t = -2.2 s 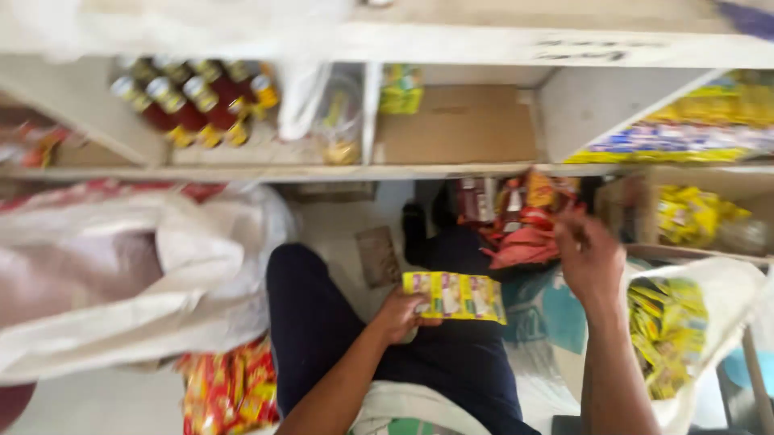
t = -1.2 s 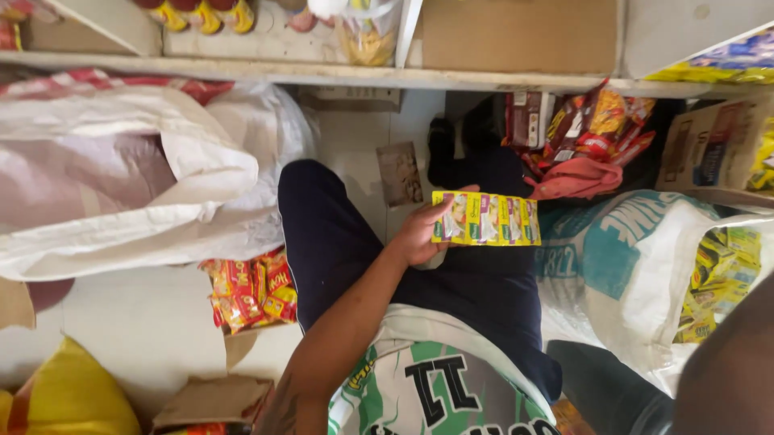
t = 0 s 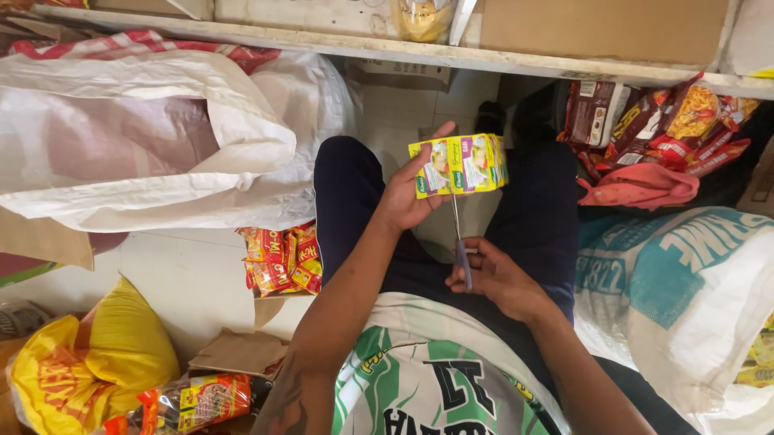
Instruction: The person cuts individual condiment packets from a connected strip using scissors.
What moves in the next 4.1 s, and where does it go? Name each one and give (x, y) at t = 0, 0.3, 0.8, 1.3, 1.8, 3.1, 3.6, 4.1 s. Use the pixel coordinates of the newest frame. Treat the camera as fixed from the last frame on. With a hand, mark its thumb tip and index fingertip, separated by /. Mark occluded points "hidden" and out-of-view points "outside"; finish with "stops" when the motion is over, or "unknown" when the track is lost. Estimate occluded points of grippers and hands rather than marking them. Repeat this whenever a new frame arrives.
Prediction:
strip of yellow condiment packets: (460, 166) (441, 159) (456, 171) (460, 173) (459, 173) (458, 171) (461, 173) (463, 175)
scissors with purple handles: (460, 239) (462, 237) (467, 227) (471, 223) stops
left hand: (424, 145)/(453, 128) (411, 140)/(440, 121) (429, 149)/(460, 131) (441, 154)/(465, 132) (441, 154)/(465, 131) (440, 151)/(464, 130) (443, 152)/(466, 131) (446, 155)/(469, 132)
right hand: (461, 277)/(455, 250) (464, 270)/(456, 247) (473, 256)/(460, 238) (475, 251)/(459, 226) (470, 250)/(457, 230) (468, 248)/(458, 231) (472, 246)/(459, 231) (475, 243)/(460, 231)

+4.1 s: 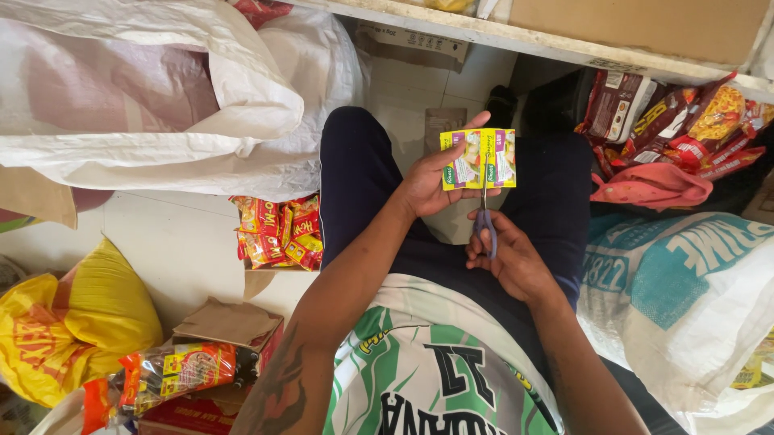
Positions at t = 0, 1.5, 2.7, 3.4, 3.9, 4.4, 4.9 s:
left hand: (462, 137)/(487, 116) (465, 141)/(491, 119) (468, 145)/(491, 120) (468, 144)/(492, 119) (468, 143)/(492, 120) (469, 151)/(484, 151) (472, 155)/(489, 154)

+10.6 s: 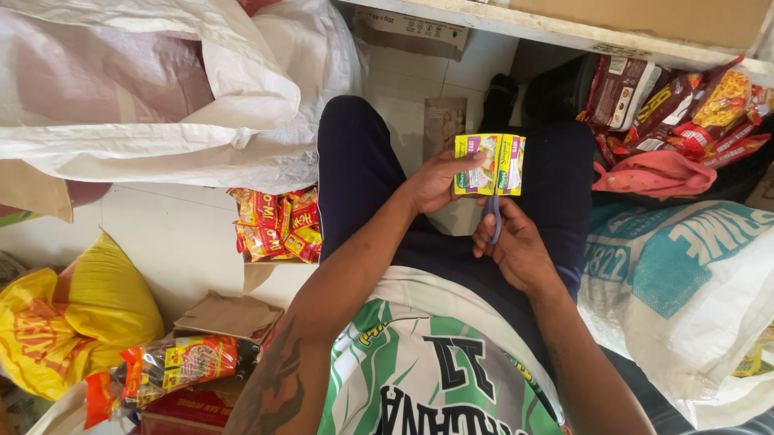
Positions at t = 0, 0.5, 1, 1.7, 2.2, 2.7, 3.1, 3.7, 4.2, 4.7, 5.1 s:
strip of yellow condiment packets: (490, 164) (490, 165) (490, 165) (491, 169) (492, 168) (494, 171) (494, 171) (493, 174) (510, 178) (554, 198) (543, 193)
scissors with purple handles: (496, 195) (496, 195) (496, 194) (498, 193) (499, 194) (502, 194) (503, 193) (502, 195) (505, 205) (540, 223) (522, 220)
left hand: (478, 153)/(494, 158) (479, 154)/(493, 160) (479, 154)/(493, 158) (482, 157)/(497, 163) (483, 157)/(498, 164) (484, 160)/(499, 164) (485, 161)/(500, 164) (486, 163)/(499, 168) (497, 161)/(518, 164) (536, 186)/(547, 191) (517, 191)/(521, 189)
right hand: (487, 215)/(478, 205) (487, 215)/(478, 205) (487, 214)/(478, 206) (492, 213)/(479, 207) (490, 213)/(480, 209) (497, 212)/(483, 208) (498, 211)/(481, 207) (496, 213)/(482, 209) (494, 228)/(488, 222) (527, 246)/(515, 234) (519, 240)/(500, 233)

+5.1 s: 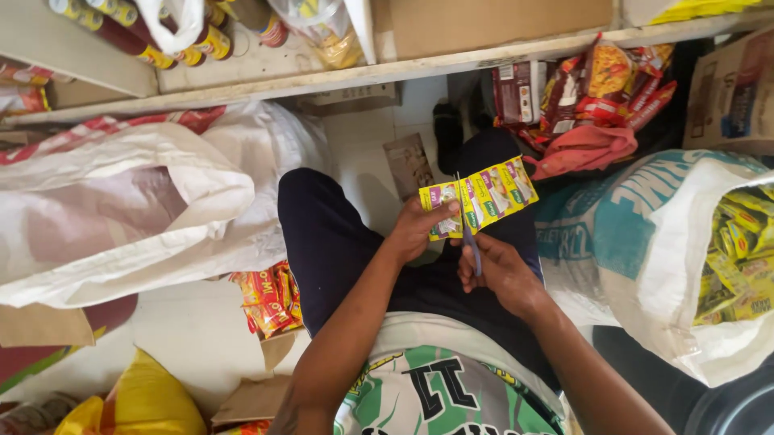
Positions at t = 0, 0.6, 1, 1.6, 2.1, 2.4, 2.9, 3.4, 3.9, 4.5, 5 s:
strip of yellow condiment packets: (479, 199) (477, 196) (470, 192) (469, 195) (469, 196) (468, 196) (467, 195) (462, 194) (488, 215) (489, 222) (489, 222)
scissors with purple handles: (467, 230) (462, 222) (461, 219) (462, 218) (461, 219) (461, 218) (460, 225) (495, 258) (502, 260) (489, 244) (493, 238)
left hand: (455, 205)/(461, 201) (441, 187)/(453, 191) (438, 187)/(454, 188) (439, 188)/(455, 190) (439, 186)/(456, 189) (438, 186)/(455, 189) (436, 186)/(453, 186) (425, 181)/(452, 169) (457, 197)/(473, 201) (455, 196)/(476, 209) (461, 199)/(483, 209)
right hand: (467, 248)/(453, 246) (465, 242)/(449, 243) (466, 238)/(453, 243) (464, 238)/(453, 242) (463, 239)/(457, 244) (462, 239)/(454, 242) (461, 244)/(450, 241) (503, 289)/(491, 276) (516, 281)/(492, 287) (493, 263)/(478, 269) (499, 253)/(480, 260)

